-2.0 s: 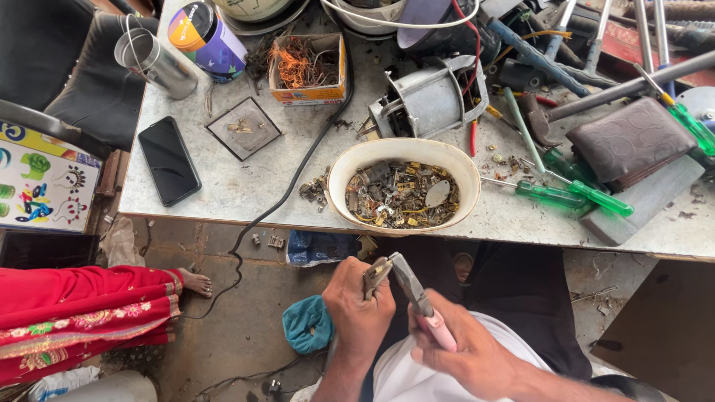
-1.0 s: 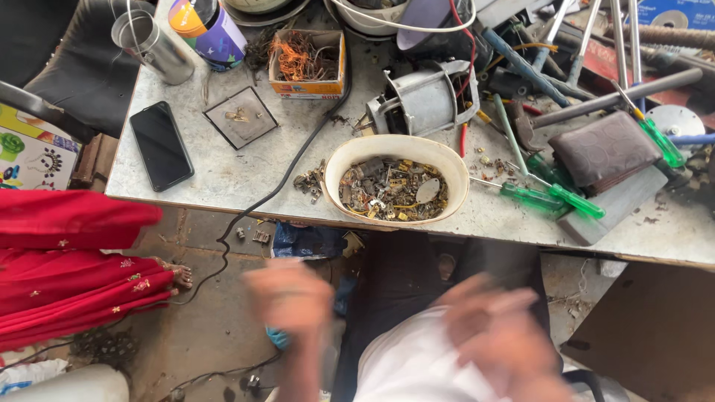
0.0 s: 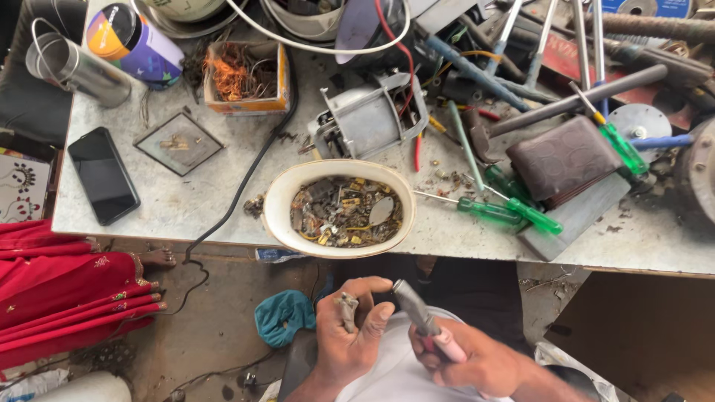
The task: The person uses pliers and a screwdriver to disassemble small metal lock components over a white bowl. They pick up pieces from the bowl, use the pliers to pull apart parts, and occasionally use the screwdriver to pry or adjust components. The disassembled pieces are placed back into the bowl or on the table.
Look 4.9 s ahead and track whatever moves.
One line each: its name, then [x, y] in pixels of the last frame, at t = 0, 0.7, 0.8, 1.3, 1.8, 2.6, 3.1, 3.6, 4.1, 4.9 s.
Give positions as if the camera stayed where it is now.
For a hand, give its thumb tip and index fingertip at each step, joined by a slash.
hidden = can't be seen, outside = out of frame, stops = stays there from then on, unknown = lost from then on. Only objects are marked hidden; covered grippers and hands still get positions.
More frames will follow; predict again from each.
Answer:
grey needle-nose pliers: [347, 309] [272, 348] [228, 334] [209, 241] [217, 237] [215, 237] [182, 248] [164, 259] [214, 247] [201, 295]
pink-handled combination pliers: [430, 327] [387, 321] [365, 296] [277, 192] [275, 194] [275, 190] [392, 225] [512, 259] [498, 261] [476, 257]
left hand: [392, 308]/[386, 285] [323, 320]/[312, 306] [272, 313]/[269, 299] [225, 230]/[234, 224] [233, 229]/[242, 219] [233, 230]/[237, 223] [204, 244]/[210, 244] [181, 257]/[194, 253] [223, 251]/[233, 251] [235, 298]/[243, 295]
right hand: [443, 384]/[430, 353] [402, 343]/[393, 310] [367, 311]/[371, 276] [304, 201]/[302, 177] [284, 195]/[295, 166] [278, 199]/[296, 162] [394, 231]/[405, 191] [505, 283]/[513, 246] [491, 273]/[504, 245] [467, 277]/[495, 243]

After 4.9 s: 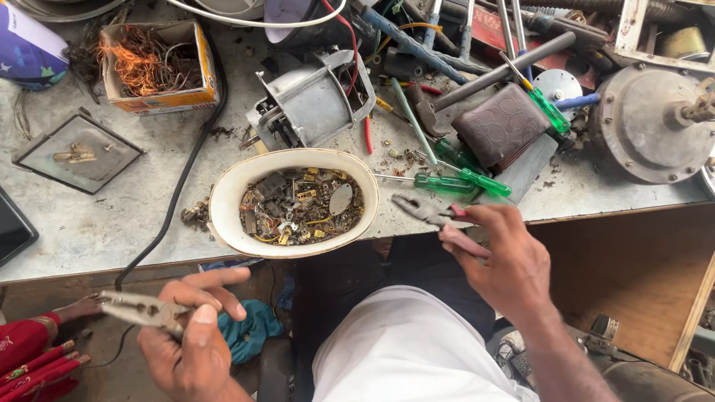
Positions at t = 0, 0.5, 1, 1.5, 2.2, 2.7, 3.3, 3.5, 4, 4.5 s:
grey needle-nose pliers: [162, 315] [276, 309] [341, 303] [357, 308] [352, 315] [305, 313] [148, 314] [144, 298] [145, 253] [161, 241]
pink-handled combination pliers: [452, 223] [434, 215] [421, 213] stops
small brass lock piece: hidden hidden [357, 266] [371, 276] [386, 270] [354, 313] [231, 284] [199, 267] [175, 239] hidden
left hand: [207, 310]/[215, 305] [304, 316]/[309, 324] [350, 322]/[344, 328] [358, 335]/[358, 337] [358, 337]/[373, 334] [350, 315]/[352, 310] [215, 280]/[201, 277] [201, 267]/[189, 264] [170, 247]/[162, 242] [180, 243]/[161, 236]
right hand: [445, 244]/[468, 207] [424, 246]/[440, 201] [382, 290]/[388, 269] [388, 281]/[392, 273] [405, 284]/[405, 271] [364, 316]/[369, 305] [427, 172]/[427, 166] [437, 169]/[431, 159] [533, 193]/[539, 182] [512, 217]/[521, 211]

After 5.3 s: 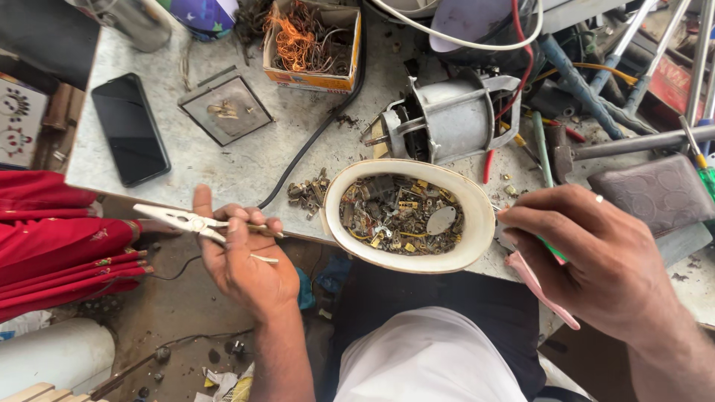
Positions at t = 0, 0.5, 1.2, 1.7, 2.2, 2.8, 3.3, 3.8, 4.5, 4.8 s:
grey needle-nose pliers: [198, 224] [210, 211] [216, 202] [210, 200] [324, 264] [378, 267] [393, 284] [406, 294] stops
small metal lock component with screw: hidden hidden hidden hidden [418, 246] [432, 291] [436, 300] [439, 300] [442, 303] [448, 305]
left hand: [239, 221]/[200, 191] [235, 222]/[225, 204] [236, 217]/[225, 193] [228, 217]/[221, 191] [363, 267]/[332, 239] [419, 297]/[394, 261] [428, 301]/[405, 271] [429, 299]/[412, 277] [440, 315]/[415, 283] [442, 314]/[422, 284]
right hand: [510, 243]/[507, 218] [451, 234]/[410, 207] [429, 234]/[427, 228] [421, 230]/[428, 227] [424, 256]/[424, 246] [436, 305]/[441, 283] [440, 316]/[442, 294] [440, 313]/[443, 294] [451, 306]/[436, 290] [452, 306]/[435, 292]

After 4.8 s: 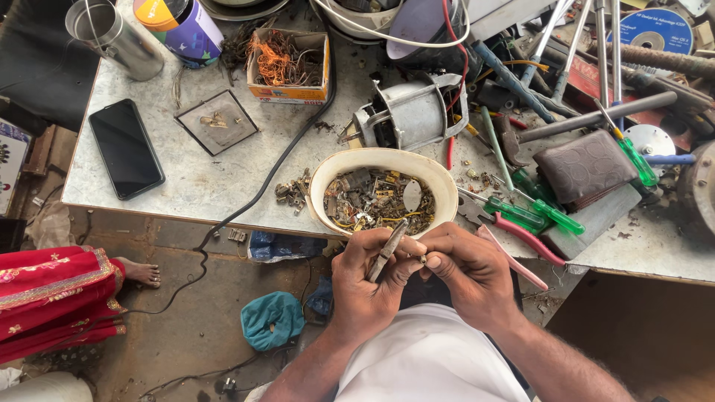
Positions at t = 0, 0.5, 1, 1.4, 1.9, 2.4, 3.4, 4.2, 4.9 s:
grey needle-nose pliers: [387, 252] [412, 259] [446, 267] [463, 283] [459, 286] [462, 283] [456, 288] [445, 286] [429, 264]
small metal lock component with screw: [423, 258] [429, 266] [480, 274] [494, 257] [494, 257] [486, 254] [473, 260] [455, 254] [434, 231]
left hand: [418, 264]/[399, 240] [437, 274]/[421, 248] [461, 279]/[462, 262] [468, 296]/[474, 277] [464, 296]/[469, 271] [464, 292]/[471, 268] [468, 299]/[468, 297] [466, 303]/[459, 311] [456, 288]/[432, 291]
right hand: [428, 261]/[413, 253] [445, 276]/[442, 264] [485, 281]/[490, 272] [498, 266]/[505, 260] [500, 264]/[513, 259] [493, 263]/[508, 257] [481, 275]/[496, 264] [505, 263]/[516, 258] [552, 212]/[552, 203]

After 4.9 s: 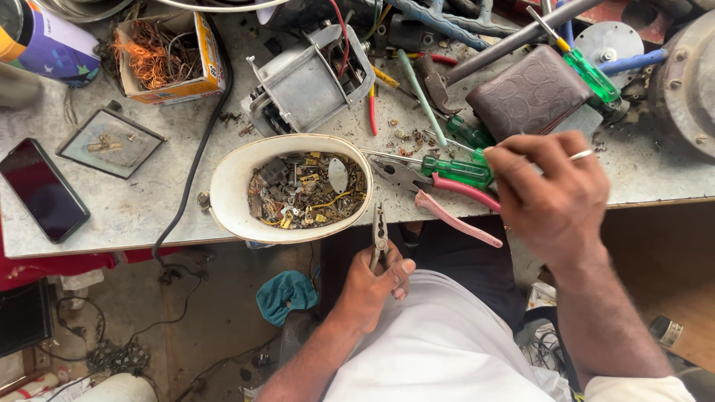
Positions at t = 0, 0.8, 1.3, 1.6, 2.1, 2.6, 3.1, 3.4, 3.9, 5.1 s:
bright green-handled screwdriver: [483, 157] [491, 230] [443, 243] [444, 248] [438, 255] [434, 264] [430, 268] [423, 271] stops
small metal lock component with screw: [379, 205] [384, 210] [385, 211] [386, 215] [388, 225] [388, 240] [386, 242] [383, 240] [385, 237] [388, 237]
left hand: [411, 265]/[389, 271] [407, 270]/[385, 271] [413, 268]/[389, 270] [415, 266]/[392, 270] [416, 263]/[390, 270] [413, 252]/[392, 257] [416, 251]/[395, 258] [418, 249]/[395, 259] [419, 242]/[397, 254] [429, 253]/[404, 260]
right hand: [494, 162]/[488, 153] [502, 232]/[495, 212] [440, 253]/[441, 229] [440, 257]/[441, 232] [439, 265]/[438, 242] [433, 271]/[419, 251] [423, 277]/[413, 250] [428, 273]/[410, 257] [430, 272]/[411, 254] [429, 286]/[404, 247]

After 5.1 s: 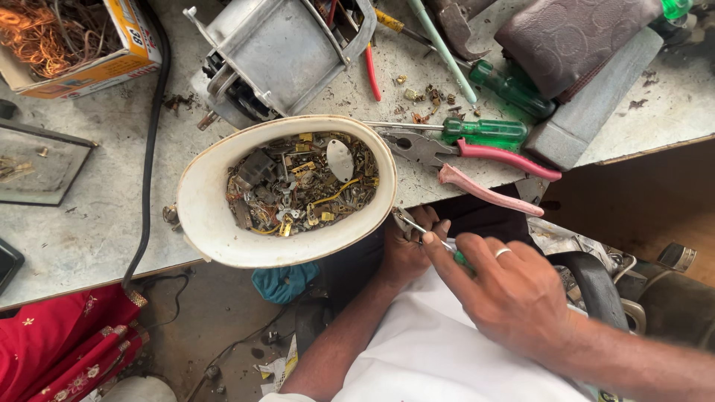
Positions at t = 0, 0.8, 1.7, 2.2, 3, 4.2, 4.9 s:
grey needle-nose pliers: [404, 226] [407, 232] [410, 231] [406, 223] [418, 233] [429, 235] [410, 216]
bright green-handled screwdriver: [457, 256] [498, 232] [502, 211] [526, 170] [521, 110] stops
small metal lock component with screw: [400, 212] [400, 195] [405, 192] [404, 195] [422, 198] hidden hidden
left hand: [448, 225]/[421, 238] [448, 263]/[415, 263] [450, 259]/[418, 263] [446, 258]/[409, 254] [450, 274]/[429, 270] [428, 261]/[437, 239] [414, 232]/[426, 223]
right hand: [467, 273]/[435, 234] [497, 253]/[487, 226] [494, 218]/[494, 200] [508, 162]/[516, 155] [438, 220]/[438, 199] [466, 127]/[475, 125] [501, 105]/[501, 105]

